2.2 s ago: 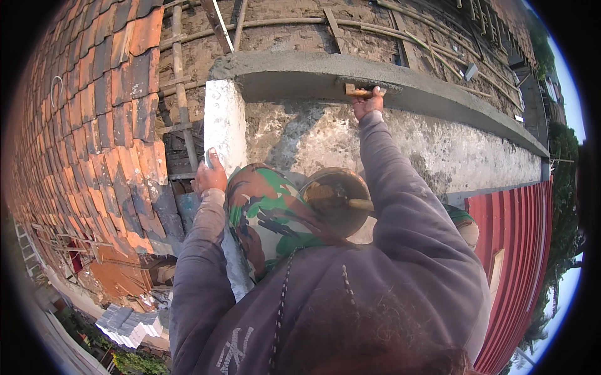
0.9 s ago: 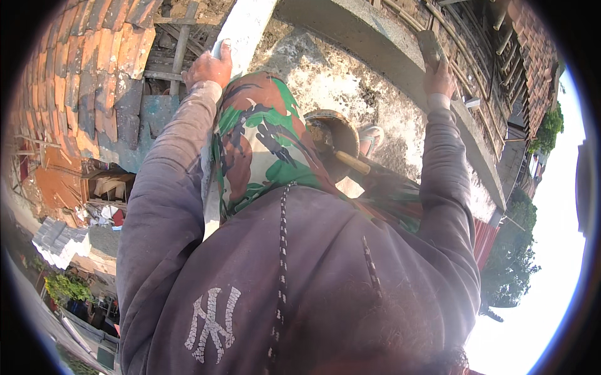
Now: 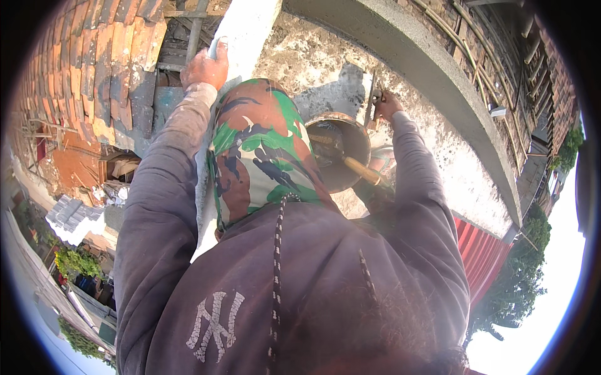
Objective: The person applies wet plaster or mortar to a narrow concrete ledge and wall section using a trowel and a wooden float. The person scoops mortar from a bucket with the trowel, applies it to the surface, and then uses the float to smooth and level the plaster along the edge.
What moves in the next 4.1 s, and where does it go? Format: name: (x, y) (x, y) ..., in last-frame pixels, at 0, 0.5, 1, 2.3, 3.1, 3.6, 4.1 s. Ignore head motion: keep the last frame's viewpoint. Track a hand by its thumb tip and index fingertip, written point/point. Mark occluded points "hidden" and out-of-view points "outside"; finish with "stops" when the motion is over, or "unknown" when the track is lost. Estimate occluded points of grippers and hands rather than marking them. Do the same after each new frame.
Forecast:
wooden plastering float: (373, 101) (373, 99) (337, 77) (326, 97) stops
metal trowel with wooden handle: (342, 158) (342, 158) (342, 158) (260, 145) (275, 138) outside outside
mortar-caked bucket with wire handle: (333, 152) (333, 152) (333, 152) (270, 184) (274, 176) (273, 162) (271, 163)
left hand: (224, 45)/(205, 54) (222, 43)/(206, 46) (282, 118)/(266, 97) (256, 181)/(237, 169) (259, 176)/(249, 169) (250, 172)/(247, 172) (255, 173)/(251, 169)
right hand: (375, 98)/(377, 90) (375, 96)/(370, 84) (345, 72)/(336, 55) (294, 141)/(282, 129) (305, 132)/(313, 126) outside outside

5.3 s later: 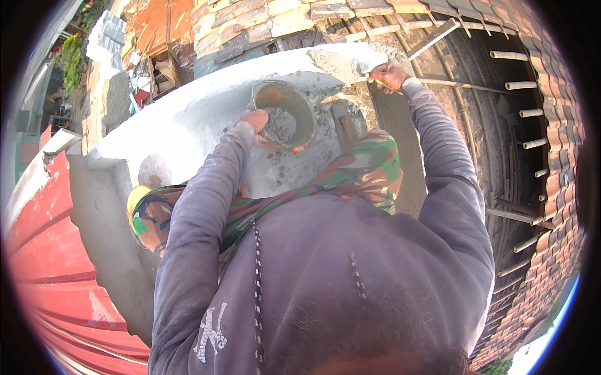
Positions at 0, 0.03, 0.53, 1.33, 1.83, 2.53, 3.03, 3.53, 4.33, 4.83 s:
metal trowel with wooden handle: (346, 67) (350, 60) (371, 37) (289, 110) (344, 46) (299, 114) (336, 66) (395, 56) (395, 62) (363, 61)
mortar-caked bucket with wire handle: (283, 115) (283, 114) (276, 116) (273, 120) (276, 119) (288, 113) (277, 118) (284, 125) (276, 126) (273, 125)
left hand: (268, 115)/(264, 112) (266, 115)/(262, 112) (266, 120)/(262, 117) (259, 138)/(256, 133) (261, 118)/(259, 123) (266, 134)/(262, 122) (257, 149)/(254, 130) (272, 128)/(265, 128) (263, 123)/(263, 125) (260, 127)/(258, 126)
right hand: (370, 78)/(371, 81) (376, 72)/(378, 75) (390, 63)/(395, 59) (315, 110)/(321, 116) (367, 56)/(371, 49) (311, 124)/(318, 122) (360, 76)/(363, 78) (402, 69)/(408, 73) (405, 75)/(408, 76) (366, 67)/(373, 76)

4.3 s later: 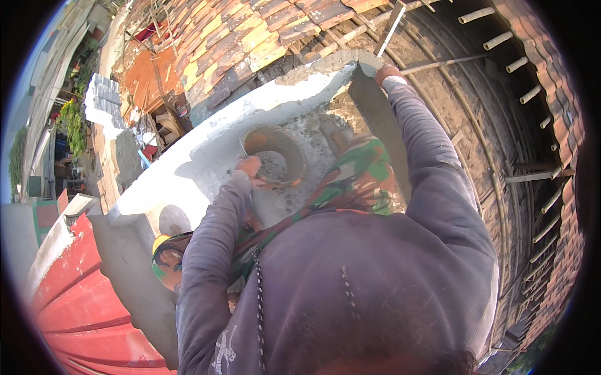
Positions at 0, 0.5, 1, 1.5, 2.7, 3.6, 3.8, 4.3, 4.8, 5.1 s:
metal trowel with wooden handle: (368, 64) (336, 72) (367, 62) (336, 61) (302, 158) (268, 86) (276, 98) (301, 82) (290, 111) (283, 156)
mortar-caked bucket with wire handle: (273, 157) (270, 157) (280, 163) (276, 158) (265, 155) (263, 155) (267, 149) (266, 151) (252, 156) (258, 154)
left hand: (260, 157)/(261, 158) (258, 162)/(257, 161) (265, 172)/(262, 170) (268, 163)/(272, 159) (262, 171)/(243, 150) (255, 160)/(255, 160) (260, 159)/(261, 158) (260, 160)/(258, 157) (242, 162)/(238, 159) (255, 170)/(236, 154)
right hand: (381, 73)/(384, 73) (340, 78)/(351, 84) (373, 73)/(380, 71) (347, 77)/(354, 75) (305, 165)/(313, 163) (290, 94)/(298, 89) (286, 106)/(297, 115) (313, 90)/(328, 86) (308, 121)/(319, 116) (292, 161)/(302, 156)

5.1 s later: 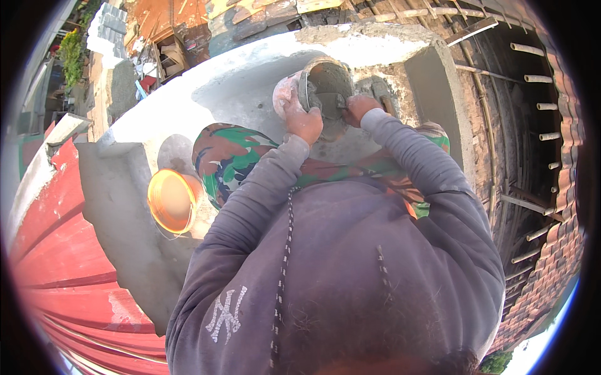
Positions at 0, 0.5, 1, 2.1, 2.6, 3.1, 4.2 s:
metal trowel with wooden handle: (332, 104) (350, 42) (368, 45) (341, 40) (316, 54) (328, 104) (318, 41)
mortar-caked bucket with wire handle: (316, 94) (302, 99) (302, 97) (301, 95) (297, 98) (315, 95) (300, 99)
left hand: (308, 111)/(288, 87) (301, 107)/(286, 101) (304, 121)/(293, 106) (304, 129)/(293, 113) (304, 122)/(294, 109) (310, 110)/(295, 81) (287, 106)/(284, 107)
right hand: (343, 112)/(352, 110) (377, 60)/(382, 61) (385, 54)/(392, 58) (350, 56)/(362, 59) (336, 74)/(347, 70) (347, 111)/(352, 109) (326, 55)/(336, 59)

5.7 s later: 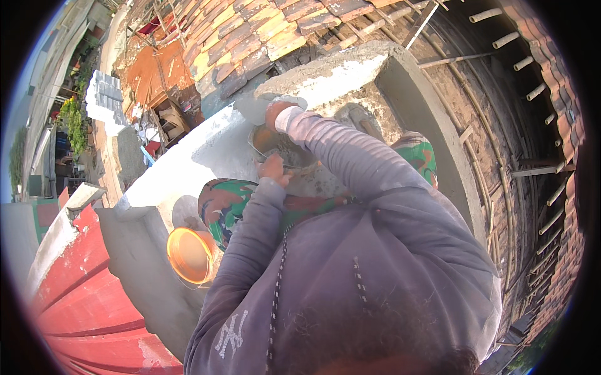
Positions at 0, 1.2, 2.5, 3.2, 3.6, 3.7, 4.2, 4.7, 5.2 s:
metal trowel with wooden handle: (252, 111) (367, 87) hidden (362, 299) (389, 266) (400, 265) (368, 321) (394, 271) (392, 323)
mortar-caked bucket with wire handle: (284, 146) (306, 152) (378, 178) (413, 232) (418, 243) (416, 242) (416, 243) (419, 242) (417, 238)
left hand: (284, 164)/(280, 156) (295, 168)/(284, 155) (371, 176)/(375, 152) (410, 240)/(429, 226) (412, 260)/(434, 249) (411, 260)/(432, 248) (413, 262)/(433, 245) (415, 264)/(434, 245) (420, 236)/(430, 222)
right hand: (283, 114)/(283, 110) (386, 97)/(395, 109) (334, 311)/(330, 317) (355, 296)/(352, 298) (374, 273)/(371, 277) (378, 273)/(375, 279) (361, 316)/(357, 318) (378, 271)/(376, 275) (375, 312)/(373, 317)

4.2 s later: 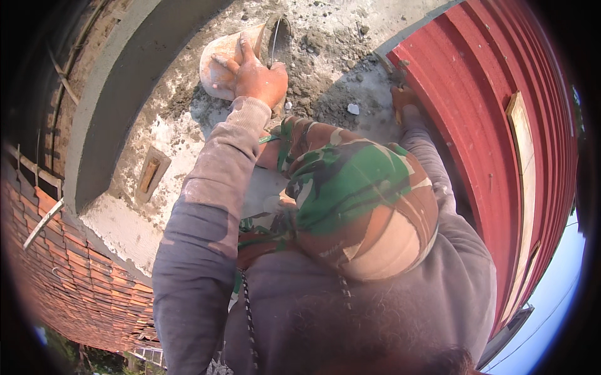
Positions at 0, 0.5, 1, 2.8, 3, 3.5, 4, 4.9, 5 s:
metal trowel with wooden handle: (397, 77) (308, 70) (396, 44) (334, 66) (327, 79) (325, 86) (288, 25) (313, 56) (315, 74)
mortar-caked bucket with wire handle: (247, 64) (245, 59) (239, 64) (209, 62) stops
left hand: (276, 66)/(237, 39) (279, 61)/(237, 37) (224, 82)/(202, 65) (246, 110)/(224, 101) (289, 103)/(244, 91) (309, 90)/(292, 67) (198, 93)/(178, 72) (219, 108)/(203, 92) (219, 121)/(197, 103)
right hand: (390, 90)/(393, 92) (311, 101)/(320, 94) (382, 73)/(389, 71) (347, 93)/(352, 87) (328, 104)/(332, 97) (334, 114)/(341, 118) (312, 71)/(319, 56) (337, 92)/(337, 79) (336, 104)/(334, 92)

